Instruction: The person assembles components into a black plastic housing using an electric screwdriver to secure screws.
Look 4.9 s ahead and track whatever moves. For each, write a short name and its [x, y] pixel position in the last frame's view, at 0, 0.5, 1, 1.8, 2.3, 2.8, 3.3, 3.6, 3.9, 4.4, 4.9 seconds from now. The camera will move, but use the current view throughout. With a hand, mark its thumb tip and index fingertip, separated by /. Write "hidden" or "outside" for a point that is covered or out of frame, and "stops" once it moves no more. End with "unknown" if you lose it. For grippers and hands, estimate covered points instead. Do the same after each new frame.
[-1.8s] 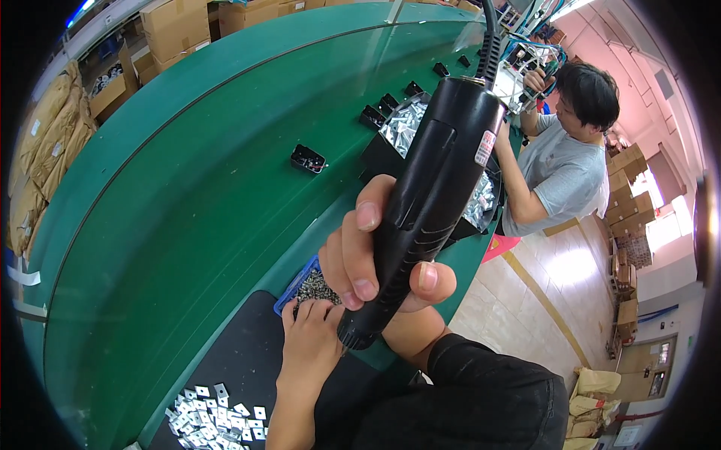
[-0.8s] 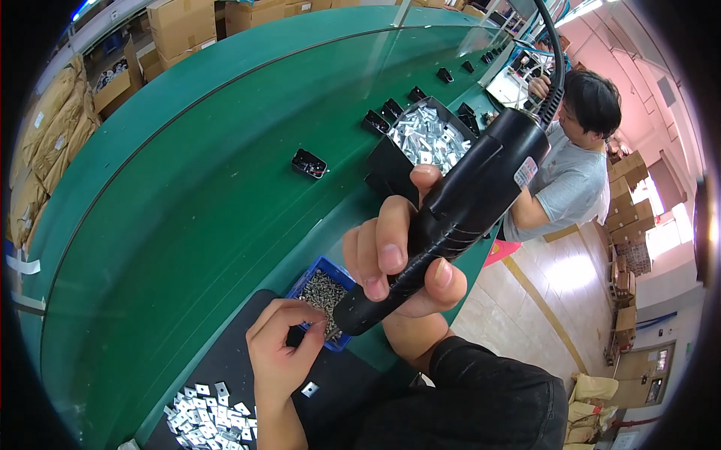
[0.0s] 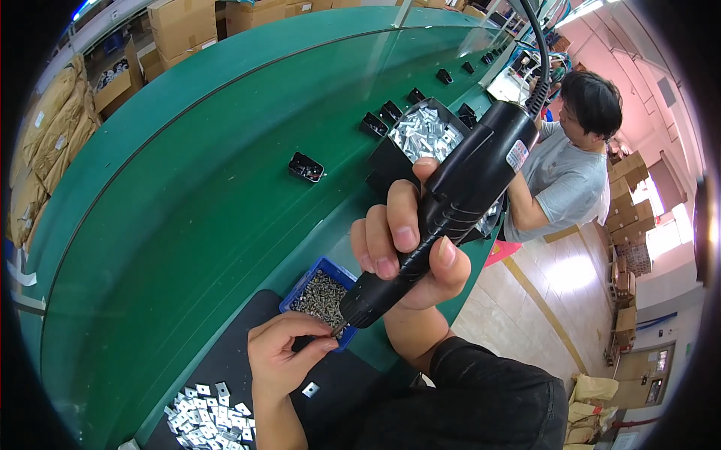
black electric screwdriver: [451, 206] [448, 209] [464, 229] [454, 243] [458, 254] [436, 247] [500, 227] [506, 199] [487, 179] [506, 188] [508, 185]
small metal plate with hole: [311, 389] [311, 389] [311, 389] [311, 389] [311, 389] [311, 389] [311, 389] [311, 389] [311, 389] [310, 388] [289, 387]
small silver screw: [333, 334] [334, 333] [320, 325] [332, 307] [337, 311] [316, 309] [358, 282] hidden hidden hidden hidden
left hand: [335, 341]/[324, 329] [332, 334]/[325, 328] [309, 313]/[316, 314] [334, 314]/[336, 292] [337, 314]/[325, 276] [339, 311]/[315, 270] [322, 323]/[311, 295] [291, 367]/[281, 356] [301, 406]/[289, 391] [308, 396]/[302, 387] [283, 392]/[276, 391]
right hand: [457, 248]/[418, 148] [454, 249]/[414, 151] [445, 302]/[430, 178] [470, 288]/[467, 162] [531, 289]/[485, 155] [498, 282]/[449, 156] [536, 263]/[520, 152] [505, 245]/[466, 148] [459, 228]/[418, 143] [490, 235]/[437, 142] [491, 233]/[437, 134]

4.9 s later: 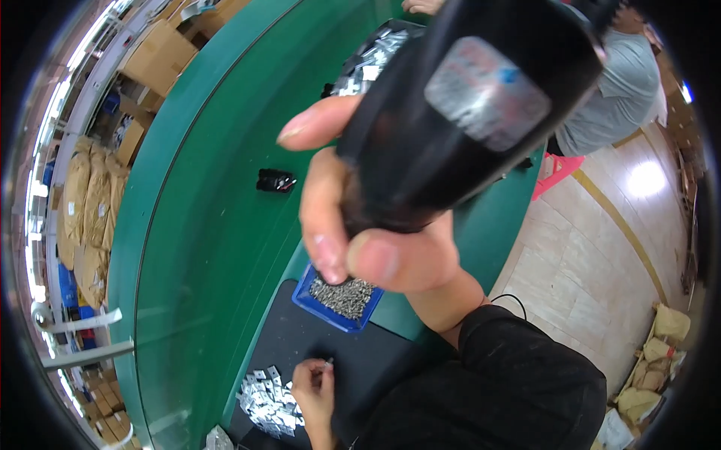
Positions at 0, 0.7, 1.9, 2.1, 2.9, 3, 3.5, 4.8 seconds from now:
black electric screwdriver: [434, 141] [452, 140] [420, 166] [417, 252] [386, 302] [384, 302] [381, 302] [387, 309]
black plastic housing: [275, 181] [275, 181] [268, 209] [290, 254] [306, 291] [303, 292] [309, 294] [331, 302]
small metal plate with hole: [329, 362] [270, 187] [267, 207] [289, 249] [305, 283] [303, 283] [308, 284] [330, 294]
small silver screw: hidden hidden hidden [272, 317] [261, 309] [260, 309] [264, 312] [289, 321]
left hand: [328, 366]/[322, 365] [269, 193]/[263, 194] [287, 227]/[252, 195] [321, 275]/[263, 221] [335, 304]/[287, 255] [334, 304]/[285, 255] [339, 305]/[289, 257] [354, 322]/[328, 255]
right hand: [361, 266]/[288, 114] [423, 232]/[333, 89] [422, 247]/[347, 104] [464, 307]/[411, 134] [411, 351]/[434, 209] [411, 352]/[435, 210] [411, 354]/[429, 225] [453, 371]/[396, 275]

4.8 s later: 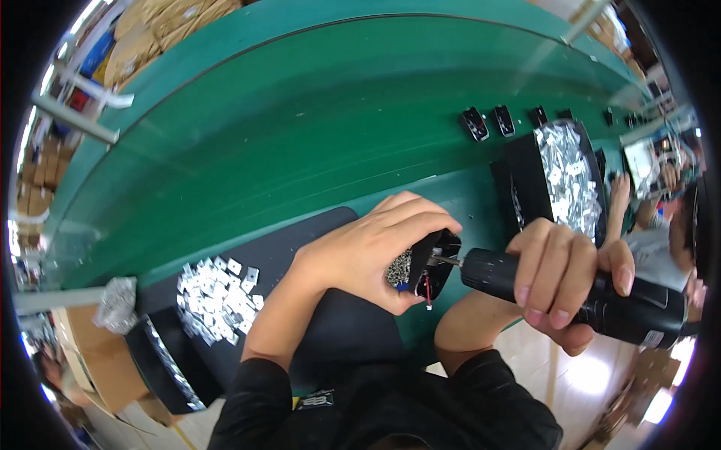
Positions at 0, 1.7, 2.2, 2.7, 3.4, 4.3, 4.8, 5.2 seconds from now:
black electric screwdriver: [577, 295] [586, 287] [548, 353] [560, 362] [539, 345] [520, 351] [521, 354] [527, 352]
black plastic housing: [434, 263] [295, 182] stops
small metal plate with hole: [434, 256] [295, 179] stops
small silver screw: hidden hidden hidden [420, 284] [416, 291] [408, 285] [405, 289] [407, 293]
left hand: [412, 292]/[457, 225] [412, 253]/[409, 252] [434, 286]/[429, 280] [417, 293]/[419, 278] [411, 302]/[409, 285] [403, 296]/[396, 280] [405, 305]/[398, 282] [410, 310]/[403, 282]
right hand: [577, 351]/[633, 276] [629, 340]/[657, 277] [584, 425]/[635, 383] [588, 430]/[628, 381] [581, 406]/[624, 350] [554, 430]/[611, 370] [559, 432]/[617, 376] [567, 428]/[619, 371]

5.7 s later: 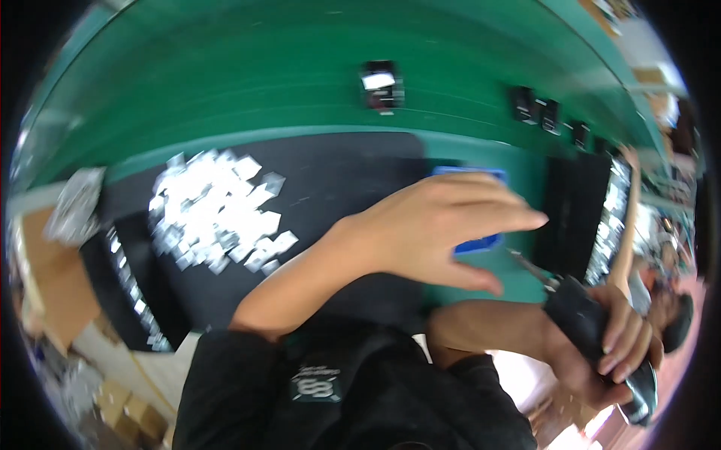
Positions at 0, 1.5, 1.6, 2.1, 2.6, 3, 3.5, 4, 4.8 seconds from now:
black electric screwdriver: [599, 343] [612, 330] [615, 326] [618, 307] [617, 298] [615, 297] [616, 303] [609, 319] [608, 310]
black plastic housing: [523, 103] [523, 103] [523, 103] [523, 103] [523, 103] [524, 103] [584, 151] [539, 219] [526, 230]
small metal plate with hole: hidden [395, 95] [448, 88] [498, 88] [491, 91] [494, 94] [516, 127] [510, 207] [512, 219]
small silver screw: [513, 253] [536, 270] [540, 269] [548, 258] [542, 250] [537, 246] [535, 237] [525, 230] [516, 225]
left hand: [497, 288]/[533, 224] [395, 101]/[396, 91] [446, 94]/[448, 85] [499, 91]/[494, 84] [492, 89]/[485, 75] [491, 124]/[502, 71] [512, 181]/[530, 70] [486, 252]/[546, 174] [480, 260]/[541, 191]
right hand: [625, 398]/[658, 361] [635, 377]/[655, 339] [634, 371]/[656, 333] [640, 341]/[658, 301] [644, 329]/[659, 289] [644, 331]/[659, 286] [645, 338]/[660, 303] [637, 366]/[656, 332] [640, 361]/[661, 321]

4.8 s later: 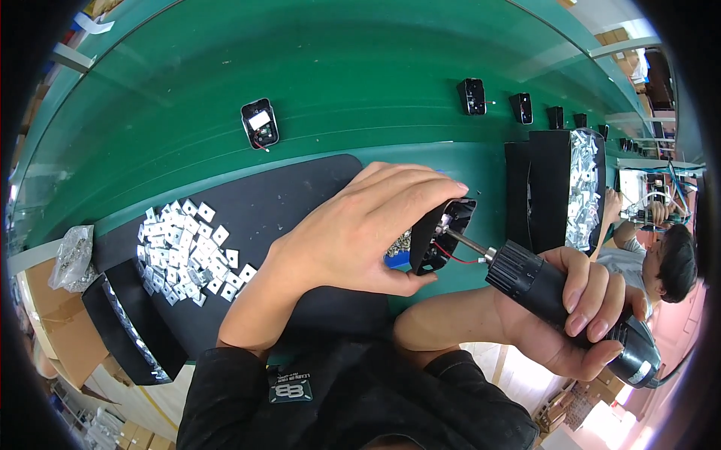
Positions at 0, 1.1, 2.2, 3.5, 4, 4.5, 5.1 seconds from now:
black electric screwdriver: [570, 306] [551, 341] [588, 298] [593, 293] [592, 294] [590, 295] [574, 291]
black plastic housing: [442, 235] [427, 278] [318, 133] [272, 132] stops
small metal plate with hole: [444, 223] hidden hidden [272, 128] stops
left hand: [418, 268]/[462, 189] [412, 309]/[453, 236] [348, 156]/[319, 107] [422, 230]/[417, 229] [420, 229]/[417, 229] [437, 208]/[436, 199] [430, 238]/[432, 219]
right hand: [617, 362]/[644, 310] [562, 418]/[601, 393] [634, 337]/[652, 282] [639, 330]/[653, 281] [639, 330]/[652, 282] [636, 331]/[653, 285] [627, 336]/[652, 275]

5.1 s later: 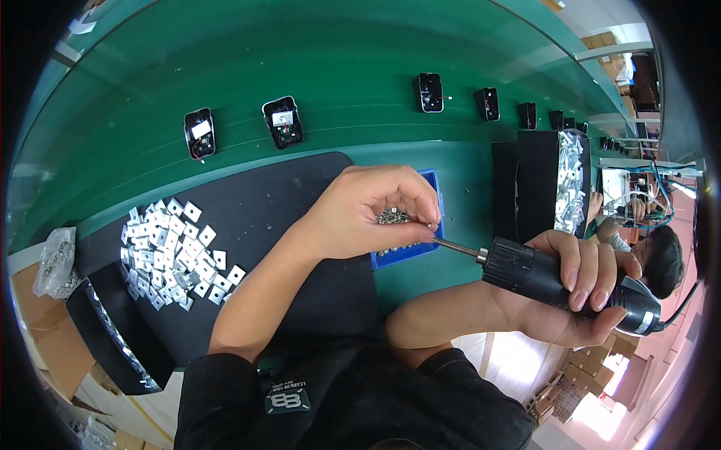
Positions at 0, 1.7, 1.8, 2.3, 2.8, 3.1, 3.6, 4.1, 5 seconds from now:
black electric screwdriver: [568, 283] hidden [568, 304] [569, 314] [569, 311] [568, 307] [569, 303] [563, 306] [565, 284]
small silver screw: [433, 227] [441, 237] [440, 236] [445, 253] [451, 249] [451, 244] [452, 238] [452, 232] [456, 233]
left hand: [426, 236]/[429, 216] [437, 247]/[435, 231] [438, 247]/[433, 232] [435, 266]/[443, 247] [437, 255]/[458, 227] [431, 251]/[459, 228] [432, 237]/[454, 212] [399, 244]/[417, 181] [197, 220]/[189, 211]

